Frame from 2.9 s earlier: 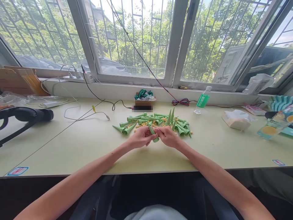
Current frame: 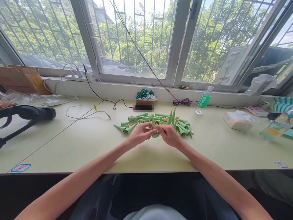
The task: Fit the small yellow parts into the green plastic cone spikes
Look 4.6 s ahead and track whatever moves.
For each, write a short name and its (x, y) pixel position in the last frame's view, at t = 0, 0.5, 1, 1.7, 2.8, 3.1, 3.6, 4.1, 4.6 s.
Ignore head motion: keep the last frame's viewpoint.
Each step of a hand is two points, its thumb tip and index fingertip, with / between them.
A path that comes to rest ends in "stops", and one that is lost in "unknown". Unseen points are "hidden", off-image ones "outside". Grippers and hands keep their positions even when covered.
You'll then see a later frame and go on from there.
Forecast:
left hand: (159, 130)/(155, 132) (156, 136)/(157, 136) (156, 136)/(156, 137) (155, 135)/(155, 134) (143, 129)/(141, 125) (142, 129)/(141, 129) (141, 128)/(141, 130) (143, 126)/(143, 131) (151, 131)/(149, 136)
right hand: (157, 127)/(162, 135) (155, 128)/(155, 128) (154, 131)/(156, 131) (156, 130)/(161, 133) stops

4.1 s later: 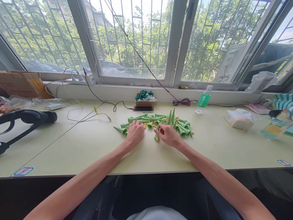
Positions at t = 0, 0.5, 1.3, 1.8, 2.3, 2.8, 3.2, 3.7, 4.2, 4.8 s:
left hand: (144, 127)/(143, 132) (152, 132)/(149, 136) (155, 131)/(150, 138) (154, 131)/(150, 137) (154, 131)/(149, 136) (154, 130)/(150, 135) (154, 130)/(150, 135) (154, 130)/(150, 136) (154, 131)/(149, 136) (156, 131)/(153, 130)

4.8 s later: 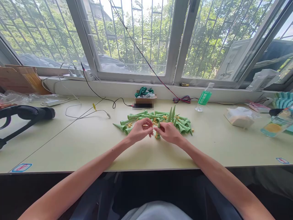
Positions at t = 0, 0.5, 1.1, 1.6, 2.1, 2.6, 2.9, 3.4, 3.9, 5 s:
right hand: (155, 128)/(163, 132) (154, 126)/(164, 132) (156, 123)/(165, 130) stops

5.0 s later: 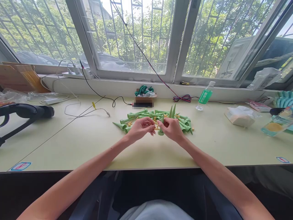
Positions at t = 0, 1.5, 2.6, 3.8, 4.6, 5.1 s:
left hand: (158, 126)/(155, 126) (159, 128)/(156, 129) (158, 128)/(156, 130) (158, 127)/(155, 132) stops

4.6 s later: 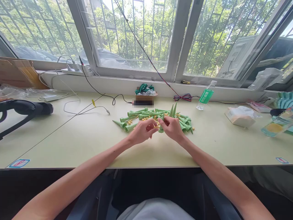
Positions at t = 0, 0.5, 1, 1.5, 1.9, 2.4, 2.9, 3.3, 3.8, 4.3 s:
left hand: (159, 129)/(156, 130) (159, 128)/(154, 132) (157, 125)/(151, 134) (159, 128)/(154, 132) (160, 132)/(154, 133) (159, 132)/(148, 135) (159, 128)/(156, 129) (159, 130)/(157, 127) stops

